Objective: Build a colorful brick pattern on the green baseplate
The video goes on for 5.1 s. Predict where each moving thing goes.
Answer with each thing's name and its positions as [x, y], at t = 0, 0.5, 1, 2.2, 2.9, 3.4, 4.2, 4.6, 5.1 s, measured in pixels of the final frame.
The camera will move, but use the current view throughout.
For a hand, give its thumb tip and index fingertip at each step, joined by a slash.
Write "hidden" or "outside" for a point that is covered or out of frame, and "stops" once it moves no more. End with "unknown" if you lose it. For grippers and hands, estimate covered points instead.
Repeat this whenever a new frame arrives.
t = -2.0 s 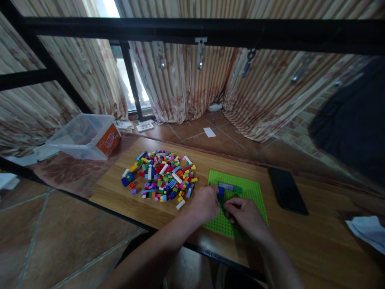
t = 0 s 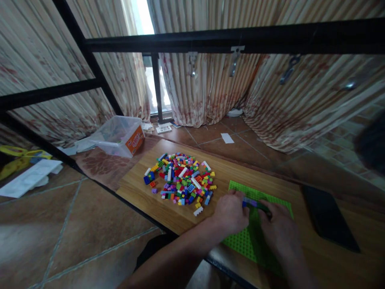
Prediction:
yellow brick: [155, 168] [155, 168] [155, 168] hidden [256, 208] [281, 210] [251, 204] stops
left hand: [247, 210]/[245, 199] [245, 208]/[245, 199] [245, 210]/[244, 199] [157, 163]/[156, 159] [257, 203]/[255, 205] [238, 194]/[241, 193] [240, 198]/[241, 193] [246, 199]/[243, 195] [239, 195]/[241, 193]
right hand: [261, 209]/[258, 203] [256, 207]/[256, 202] [256, 207]/[255, 202] [258, 203]/[257, 200] [257, 213]/[249, 202] [282, 215]/[277, 209] [257, 207]/[255, 198] [260, 205]/[261, 200] [258, 209]/[256, 201]

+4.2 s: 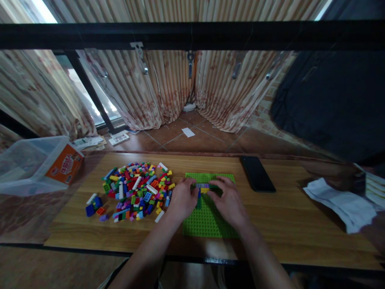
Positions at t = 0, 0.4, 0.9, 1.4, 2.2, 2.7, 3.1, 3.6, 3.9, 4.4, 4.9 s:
left hand: [196, 189]/[197, 183] [201, 187]/[199, 184] [195, 186]/[198, 183] [201, 188]/[198, 183] [200, 189]/[199, 185] [199, 189]/[199, 185] [199, 188]/[198, 185] [207, 194]/[200, 189] [206, 195]/[201, 189] [175, 172]/[178, 169] [113, 166]/[119, 169]
right hand: [211, 190]/[209, 184] [213, 188]/[214, 183] [212, 192]/[210, 186] [213, 189]/[213, 188] [212, 189]/[211, 191] [213, 188]/[211, 191] [215, 186]/[213, 190] [215, 180]/[217, 182] [215, 179]/[217, 181] [204, 179]/[205, 181] [150, 199]/[147, 190]

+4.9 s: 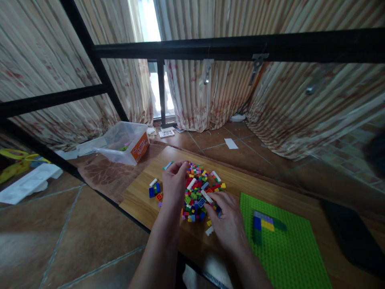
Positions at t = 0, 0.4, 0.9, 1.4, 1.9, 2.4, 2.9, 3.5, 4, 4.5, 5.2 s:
long white brick: [206, 196] [206, 196] [238, 198] [281, 212] [294, 226] [284, 231] [275, 232] [274, 233] [275, 234] stops
left hand: [190, 162]/[190, 166] [198, 165]/[197, 167] [244, 192]/[244, 195] [260, 206]/[259, 207] [257, 213]/[254, 209] [257, 215]/[255, 212] [258, 217]/[255, 212] [258, 217]/[254, 212] [257, 219]/[255, 214] stops
right hand: [207, 204]/[205, 194] [212, 201]/[204, 196] [243, 199]/[239, 195] [287, 217]/[277, 215] [301, 230]/[295, 233] [291, 235]/[285, 236] [279, 230]/[273, 232] [281, 228]/[274, 232] [281, 228]/[273, 234] [283, 236]/[277, 241] [282, 241]/[276, 244]

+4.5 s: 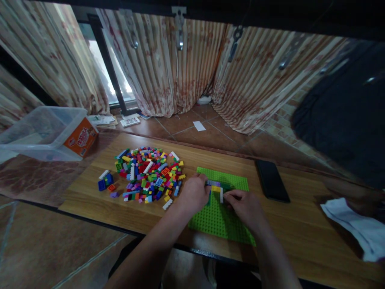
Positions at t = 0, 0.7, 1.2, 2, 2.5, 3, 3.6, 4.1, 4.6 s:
left hand: [207, 187]/[207, 183] [207, 187]/[207, 184] [207, 187]/[207, 184] [208, 190]/[207, 187] [204, 175]/[207, 174] [138, 145]/[140, 144] [132, 149]/[135, 148] [107, 192]/[107, 180] [112, 185]/[103, 173]
right hand: [225, 194]/[222, 199] [224, 198]/[222, 201] [224, 198]/[222, 202] [222, 189]/[219, 188] [222, 189]/[220, 185] [180, 201]/[176, 199] [160, 194]/[158, 188] [162, 196]/[155, 194] [178, 192]/[170, 191]

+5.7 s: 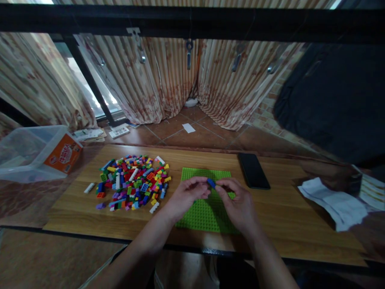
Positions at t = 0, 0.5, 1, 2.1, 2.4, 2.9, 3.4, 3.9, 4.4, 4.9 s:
blue brick: [211, 183] [216, 208] [221, 191] [211, 189] stops
left hand: [209, 187]/[209, 181] [207, 184]/[206, 180] [204, 183]/[205, 182] [205, 196]/[211, 190] [206, 196]/[211, 190] [207, 200]/[213, 191] [207, 200]/[212, 191] [208, 200]/[213, 191] [205, 190]/[207, 184] [208, 191]/[209, 185]
right hand: [217, 188]/[214, 186] [217, 195]/[215, 190] [219, 194]/[219, 194] [215, 190]/[213, 191] [214, 190]/[213, 190] [217, 185]/[215, 188] [216, 184]/[214, 188] [216, 185]/[214, 189] [216, 192]/[214, 195] [216, 191]/[214, 195]

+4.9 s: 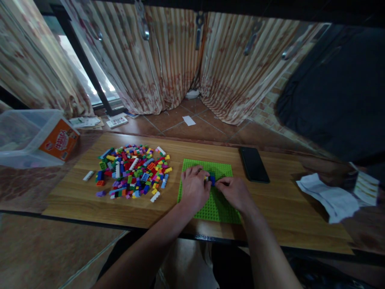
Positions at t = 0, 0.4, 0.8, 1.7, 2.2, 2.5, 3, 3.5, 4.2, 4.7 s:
left hand: [208, 182]/[209, 176] [209, 183]/[210, 177] [209, 184]/[210, 177] [203, 186]/[209, 182] [202, 187]/[207, 181] [175, 171]/[178, 167] [170, 168]/[175, 166] [175, 173]/[179, 171] [124, 161]/[130, 152] [153, 167]/[159, 159]
right hand: [217, 183]/[213, 187] [216, 183]/[213, 187] [216, 182]/[214, 187] [213, 178]/[211, 180] [213, 179]/[211, 179] [218, 174]/[216, 176] [221, 172]/[219, 175] [218, 174]/[217, 176] [216, 175]/[215, 176] [210, 174]/[208, 176]

